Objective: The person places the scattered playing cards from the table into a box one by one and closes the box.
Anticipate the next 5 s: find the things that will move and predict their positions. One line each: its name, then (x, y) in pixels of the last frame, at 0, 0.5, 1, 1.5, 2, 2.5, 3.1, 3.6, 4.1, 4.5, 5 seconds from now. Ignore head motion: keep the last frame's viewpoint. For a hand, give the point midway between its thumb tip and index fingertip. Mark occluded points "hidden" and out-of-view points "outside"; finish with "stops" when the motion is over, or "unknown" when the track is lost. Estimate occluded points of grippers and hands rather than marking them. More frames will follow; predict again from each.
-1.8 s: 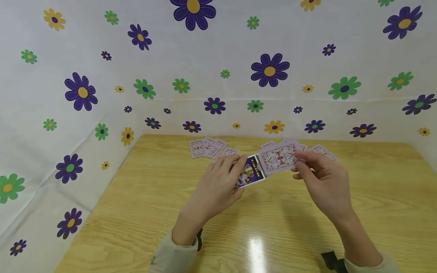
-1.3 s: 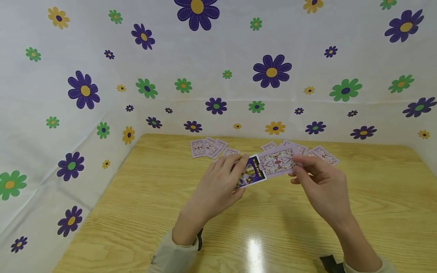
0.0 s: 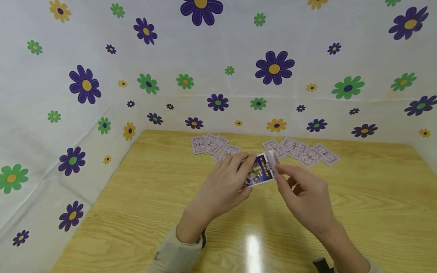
purple card box: (257, 171) (254, 171) (255, 170) (253, 169) (249, 166) (248, 166) (246, 165) (244, 165) (245, 166) (245, 169) (244, 170)
pink-backed playing card: (326, 154) (326, 154) (326, 154) (326, 154) (326, 154) (326, 154) (323, 153) (327, 153) (336, 155) (342, 157) (355, 155)
left hand: (244, 168) (243, 167) (244, 168) (241, 166) (237, 164) (235, 162) (234, 163) stops
right hand: (265, 172) (255, 177) (257, 176) (264, 173) (268, 172) (280, 162) (315, 155) (319, 162) unknown

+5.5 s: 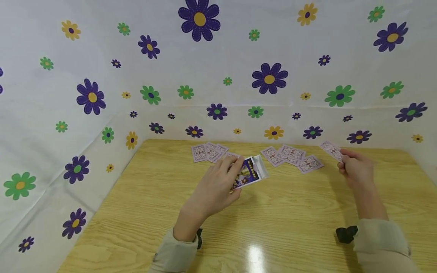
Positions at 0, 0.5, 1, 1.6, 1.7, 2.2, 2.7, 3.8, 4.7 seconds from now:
purple card box: (244, 174) (247, 169) (251, 169) (251, 172) (251, 173) (250, 172) (252, 174) (256, 175) (259, 176)
pink-backed playing card: (333, 152) (309, 149) (293, 157) (287, 164) (286, 164) (284, 166) (282, 167) (275, 167) (273, 166)
left hand: (234, 171) (236, 167) (241, 166) (241, 169) (241, 170) (241, 170) (242, 171) (246, 172) (248, 174)
right hand: (324, 152) (307, 149) (293, 154) (287, 159) (286, 160) (283, 162) (282, 162) (275, 166) (268, 170)

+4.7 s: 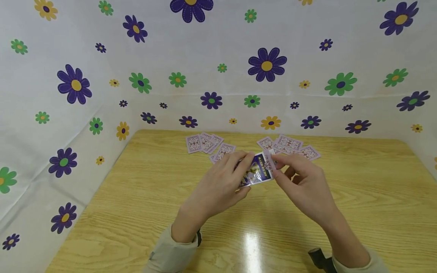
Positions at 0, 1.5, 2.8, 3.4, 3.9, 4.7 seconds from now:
purple card box: (254, 170) (243, 166) (240, 167) (240, 168) (240, 168) (244, 160)
pink-backed playing card: (308, 154) (308, 154) (316, 159) (319, 155) (313, 148) (297, 151)
left hand: (242, 168) (232, 164) (229, 165) (229, 165) (230, 166) (233, 160)
right hand: (263, 164) (291, 152) (309, 157) (313, 149) (310, 143) (296, 145)

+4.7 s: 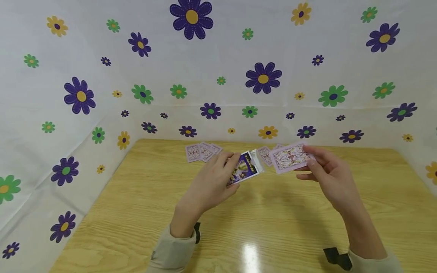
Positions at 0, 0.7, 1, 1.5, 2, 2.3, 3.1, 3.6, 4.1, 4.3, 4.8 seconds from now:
purple card box: (242, 168) (248, 173) (247, 174) (246, 176) (247, 176) stops
pink-backed playing card: (290, 157) (283, 160) (280, 161) (277, 164) (276, 167) (275, 168) (271, 168) (268, 169) stops
left hand: (231, 167) (238, 171) (237, 172) (237, 174) stops
right hand: (292, 153) (287, 159) (284, 161) (281, 164) (276, 169) (276, 169) (271, 168) (268, 169) (266, 169) (265, 170) (263, 172)

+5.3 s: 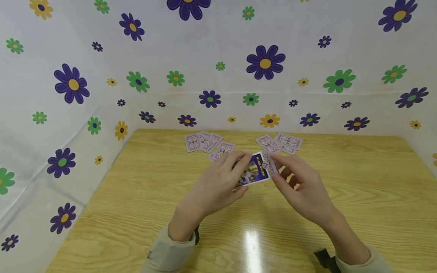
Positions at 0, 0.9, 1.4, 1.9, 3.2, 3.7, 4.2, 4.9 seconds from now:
purple card box: (252, 170) (253, 171) (253, 171) (248, 168) (242, 166) stops
pink-backed playing card: (291, 144) (291, 144) (291, 144) (291, 144) (291, 147) (293, 149) (300, 149) (310, 147)
pink-backed playing card: (281, 140) (281, 140) (281, 140) (281, 140) (281, 143) (281, 146) (285, 152) (288, 150)
left hand: (241, 168) (242, 169) (241, 169) (236, 167) (229, 164) stops
right hand: (262, 165) (258, 169) (259, 167) (279, 151) (286, 144) (287, 148) (291, 155) (302, 144)

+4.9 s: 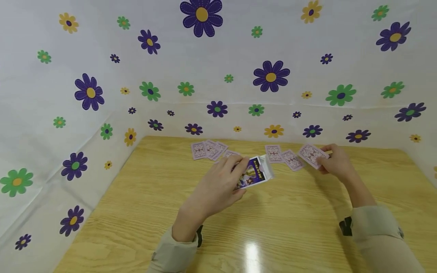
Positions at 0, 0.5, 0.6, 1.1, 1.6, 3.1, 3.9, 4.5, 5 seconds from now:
purple card box: (249, 174) (250, 174) (250, 174) (254, 176) (257, 177) (262, 181) (263, 182) (261, 178) (261, 178)
pink-backed playing card: (313, 156) (312, 153) (310, 153) (295, 165) (293, 170) (293, 175) (286, 175) (282, 171) (280, 171)
left hand: (239, 171) (239, 171) (240, 172) (244, 173) (246, 175) (251, 179) (253, 179) (250, 177) (250, 176)
right hand: (305, 154) (306, 149) (306, 149) (295, 157) (295, 160) (292, 166) (284, 170) (281, 170) (277, 171)

